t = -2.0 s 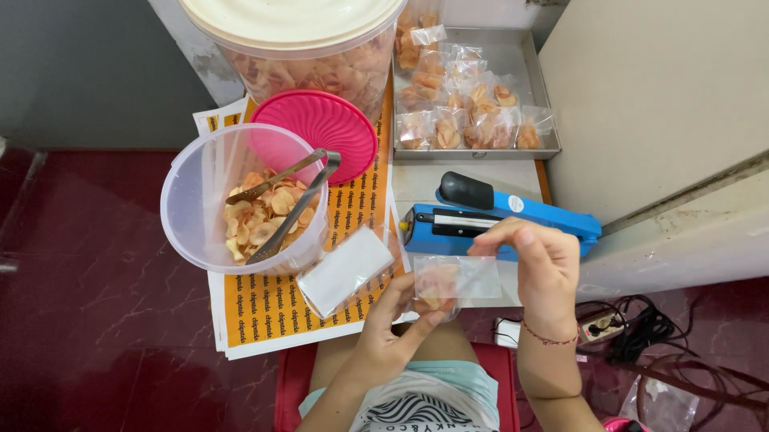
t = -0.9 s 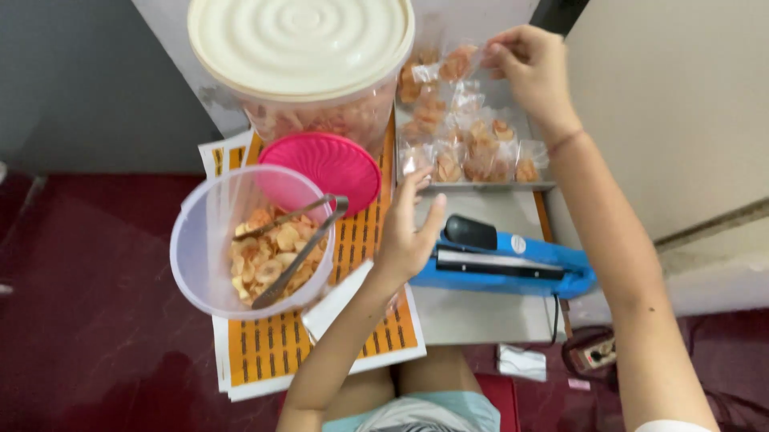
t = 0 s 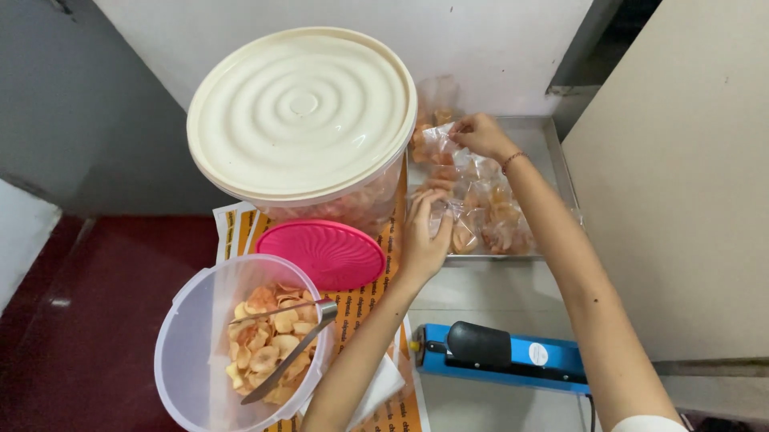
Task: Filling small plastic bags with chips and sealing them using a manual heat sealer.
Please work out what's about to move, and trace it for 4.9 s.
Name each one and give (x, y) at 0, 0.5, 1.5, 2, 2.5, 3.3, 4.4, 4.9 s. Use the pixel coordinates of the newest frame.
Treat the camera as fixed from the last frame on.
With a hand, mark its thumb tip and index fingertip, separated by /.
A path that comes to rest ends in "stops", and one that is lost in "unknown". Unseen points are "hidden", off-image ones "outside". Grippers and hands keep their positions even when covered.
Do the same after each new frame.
small clear bag of chips: (440, 104) (440, 104) (440, 106) (458, 108) outside outside outside outside
loose chip pieces: hidden hidden hidden hidden (428, 415) (378, 394) (376, 411) (376, 411)
left hand: (449, 214)/(445, 196) (448, 216)/(447, 197) (449, 203)/(451, 186) (454, 235)/(453, 209) outside/(437, 376) (389, 394)/(359, 365) outside outside
right hand: (452, 138)/(451, 135) (445, 140)/(445, 142) (449, 102)/(454, 100) (482, 78)/(491, 78) (463, 399)/(457, 379) (471, 425)/(458, 402) outside outside

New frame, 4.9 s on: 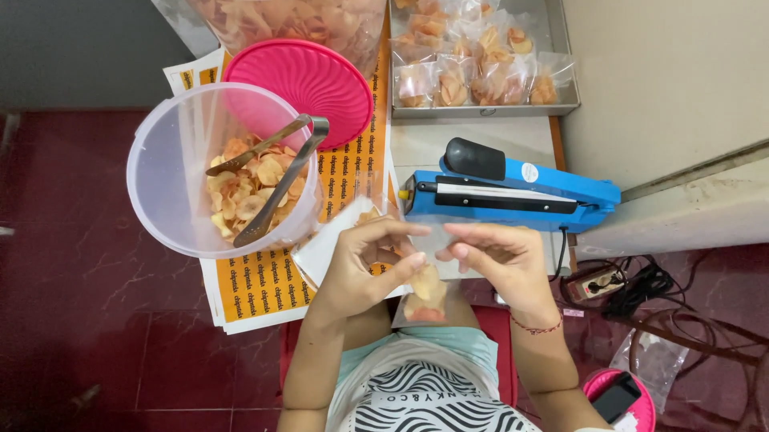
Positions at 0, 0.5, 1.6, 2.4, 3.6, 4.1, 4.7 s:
small clear bag of chips: (425, 283) (428, 286) (436, 267) (447, 266) (492, 237) (490, 239) (484, 237)
left hand: (428, 264)/(431, 230) (404, 248)/(419, 250) (434, 251)/(439, 250) (466, 237)/(472, 242) (505, 198)/(510, 207) (508, 200)/(513, 208) (496, 216)/(492, 219)
right hand: (450, 251)/(445, 230) (466, 249)/(451, 246) (444, 252)/(451, 250) (459, 227)/(463, 231) (431, 132)/(429, 160) (430, 140)/(425, 158) (429, 139)/(421, 159)

